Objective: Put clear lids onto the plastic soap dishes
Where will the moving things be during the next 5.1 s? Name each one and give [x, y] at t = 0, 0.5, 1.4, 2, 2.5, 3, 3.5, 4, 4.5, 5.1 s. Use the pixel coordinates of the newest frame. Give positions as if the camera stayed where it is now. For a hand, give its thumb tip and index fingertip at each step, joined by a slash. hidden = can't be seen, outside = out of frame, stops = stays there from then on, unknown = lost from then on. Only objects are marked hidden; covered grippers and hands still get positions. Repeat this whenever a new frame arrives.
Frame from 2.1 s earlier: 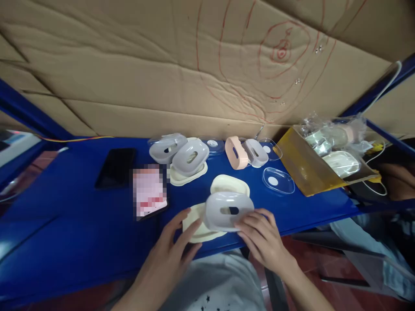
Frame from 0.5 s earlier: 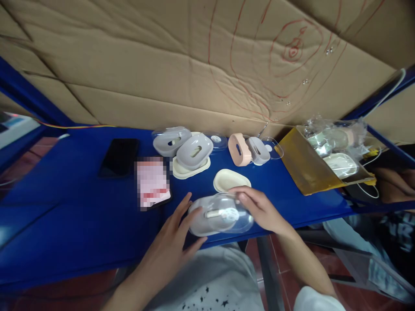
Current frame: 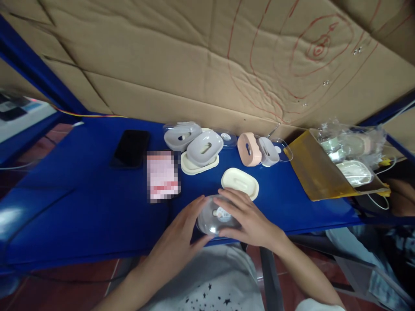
gray slotted soap dish: [217, 217] [219, 215] [248, 176] [240, 158] stops
clear lid with sticker: [219, 213] [219, 211] [249, 173] [240, 155] stops
gray slotted soap dish: [205, 148] [205, 148] [207, 145] [213, 190] [213, 186] [209, 195] [209, 191] [195, 147] [197, 161] [217, 206]
cream oval base tray: [198, 165] [198, 165] [198, 165] [198, 165] [198, 165] [198, 165] [198, 165] [198, 165] [207, 174] [213, 233]
pink slotted soap dish: [249, 149] [249, 149] [249, 149] [250, 144] [267, 217] [255, 206] [255, 200] [261, 185] stops
left hand: [210, 232]/[207, 201] [207, 228]/[212, 207] [206, 161]/[211, 150] [189, 210]/[216, 205] [211, 205]/[220, 189] [199, 212]/[211, 208] [197, 210]/[208, 204] [189, 162]/[193, 155] [191, 176]/[196, 172] [200, 230]/[213, 228]
right hand: [219, 237]/[213, 202] [229, 217]/[221, 188] [239, 195]/[234, 177] [256, 143]/[256, 137] [287, 206]/[279, 202] [253, 222]/[253, 200] [251, 216]/[246, 203] [214, 205]/[201, 194] [213, 194]/[206, 179] [231, 225]/[227, 201]

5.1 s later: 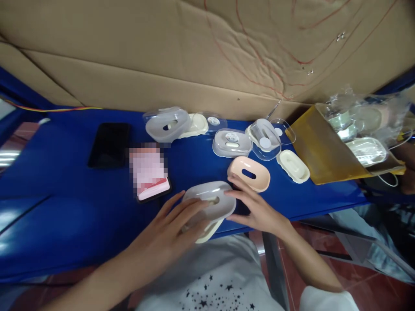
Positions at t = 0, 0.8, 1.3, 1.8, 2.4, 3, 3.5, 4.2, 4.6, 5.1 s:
gray slotted soap dish: [209, 202] [213, 197] [215, 200] [217, 190] [214, 187] [211, 185] [208, 185] [207, 182] [228, 210] [274, 192]
clear lid with sticker: [265, 142] [265, 142] [265, 142] [263, 144] [214, 182] [212, 180] [209, 181] [208, 179] [230, 207] [276, 189]
left hand: [194, 227]/[208, 224] [203, 220]/[205, 202] [199, 220]/[207, 207] [203, 196]/[212, 176] [208, 205]/[218, 198] [203, 197]/[212, 185] [202, 204]/[206, 186] [201, 197]/[199, 186] [214, 223]/[218, 212] [254, 214]/[271, 195]
right hand: [229, 218]/[222, 194] [234, 211]/[223, 204] [236, 209]/[230, 196] [267, 154]/[260, 149] [221, 207]/[211, 202] [227, 198]/[217, 189] [230, 197]/[212, 196] [227, 194]/[209, 192] [262, 190]/[256, 175] [279, 206]/[275, 188]

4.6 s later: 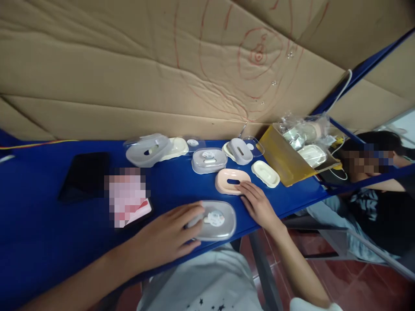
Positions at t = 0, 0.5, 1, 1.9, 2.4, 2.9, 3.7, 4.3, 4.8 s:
gray slotted soap dish: [211, 222] [250, 198] [254, 191] [258, 191] stops
clear lid with sticker: [212, 219] [250, 194] [254, 187] [259, 188] stops
gray slotted soap dish: [147, 151] [147, 151] [151, 149] [188, 191] [194, 204] [218, 185] [196, 208] stops
cream oval base tray: [176, 147] [176, 147] [176, 147] [176, 147] [176, 154] [179, 185] [196, 209] hidden hidden
clear lid with sticker: hidden hidden hidden [147, 148] [147, 148] [147, 148] [147, 148] [154, 153] [193, 198]
left hand: [198, 237]/[201, 225] [236, 223]/[248, 201] [154, 165]/[159, 158] [177, 211]/[186, 207] [176, 178]/[180, 169] [172, 202]/[175, 202] [187, 236]/[188, 227] [155, 166]/[160, 146] [190, 215]/[187, 196]
right hand: [241, 198]/[233, 186] [255, 209]/[249, 194] [253, 201]/[248, 189] [228, 217]/[217, 210] [206, 223]/[195, 214] [225, 201]/[222, 195] [210, 223]/[197, 220] [215, 222]/[206, 215] [213, 214]/[203, 203]

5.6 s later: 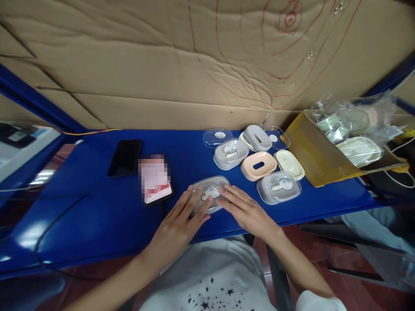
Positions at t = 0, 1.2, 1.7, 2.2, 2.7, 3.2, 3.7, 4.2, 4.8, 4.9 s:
left hand: [205, 217]/[214, 199] [198, 216]/[200, 195] [198, 213]/[203, 191] [199, 210]/[202, 188] [201, 214]/[201, 185] [200, 215]/[202, 190] [201, 213]/[201, 188] [201, 211]/[206, 190] stops
right hand: [235, 207]/[216, 201] [234, 206]/[210, 204] [226, 207]/[214, 194] [226, 208]/[214, 197] [229, 208]/[215, 201] [228, 209]/[215, 201] [229, 208]/[216, 199] [229, 209]/[219, 199] [227, 208]/[220, 191] [228, 207]/[221, 190]

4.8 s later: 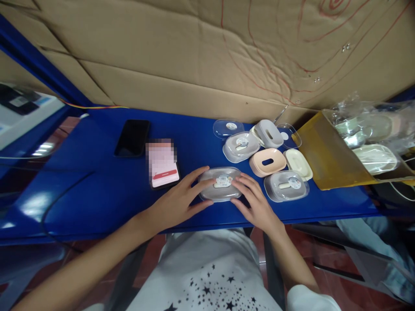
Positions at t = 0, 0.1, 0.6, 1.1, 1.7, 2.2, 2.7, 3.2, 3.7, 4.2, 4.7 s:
gray slotted soap dish: [241, 148] [241, 148] [241, 148] [241, 148] [237, 148] [205, 145] [200, 145] stops
clear lid with sticker: [241, 144] [241, 144] [241, 144] [241, 144] [237, 145] [205, 141] [201, 141] stops
cream oval base tray: [298, 163] [298, 163] [298, 163] [298, 163] [298, 163] [298, 163] [295, 163] [257, 158] [217, 174] hidden hidden
pink slotted soap dish: [268, 162] [268, 162] [268, 162] [268, 162] [268, 162] [247, 168] [219, 176] [216, 151] [215, 174] [209, 179] [225, 181]
gray slotted soap dish: [220, 186] [220, 186] [221, 185] [198, 144] [187, 126] stops
clear lid with sticker: [220, 181] [220, 181] [223, 181] [198, 140] [187, 121] stops
left hand: [210, 202]/[216, 182] [211, 202]/[216, 183] [212, 200]/[221, 184] [192, 156]/[198, 140] [230, 158]/[236, 144] [211, 169]/[220, 155] [211, 186]/[220, 183] [205, 168]/[209, 161] [214, 189]/[216, 187] [211, 196]/[227, 182] [215, 195]/[219, 191]
right hand: [234, 201]/[231, 183] [235, 200]/[232, 182] [234, 200]/[233, 182] [236, 198]/[234, 178] [246, 196]/[241, 185] [230, 195]/[222, 179] [288, 163]/[295, 159] [260, 173]/[252, 165] [266, 191]/[259, 182] [227, 188]/[216, 176] [249, 168]/[240, 157]

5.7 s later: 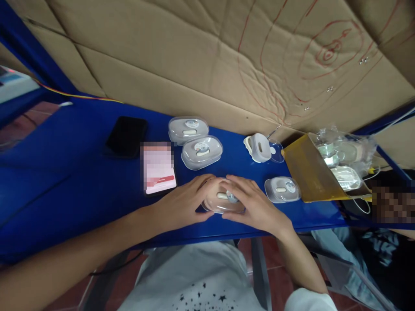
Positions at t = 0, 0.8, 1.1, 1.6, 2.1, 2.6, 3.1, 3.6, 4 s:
pink slotted soap dish: [222, 197] [222, 195] [224, 195] [230, 187] [232, 140] [226, 137] stops
clear lid with sticker: [224, 194] [224, 192] [226, 191] [231, 183] [233, 137] [228, 134] stops
gray slotted soap dish: [260, 147] [260, 147] [260, 147] [260, 147] [260, 147] [256, 153] [241, 186] [231, 190] [225, 196]
cream oval base tray: [249, 146] [249, 146] [249, 146] [249, 146] [249, 146] [246, 146] [227, 180] [221, 202] hidden
left hand: [211, 208]/[222, 181] [215, 211]/[224, 181] [216, 210]/[226, 182] [214, 204]/[222, 178] [210, 196]/[217, 186] [211, 197]/[218, 188] [212, 199]/[223, 184] [214, 206]/[226, 181] [212, 203]/[224, 193]
right hand: [225, 216]/[220, 185] [222, 209]/[215, 187] [225, 210]/[220, 187] [230, 199]/[227, 178] [234, 145]/[237, 131] [259, 155]/[260, 152] [239, 204]/[238, 186] [240, 212]/[230, 196] [234, 219]/[224, 205]

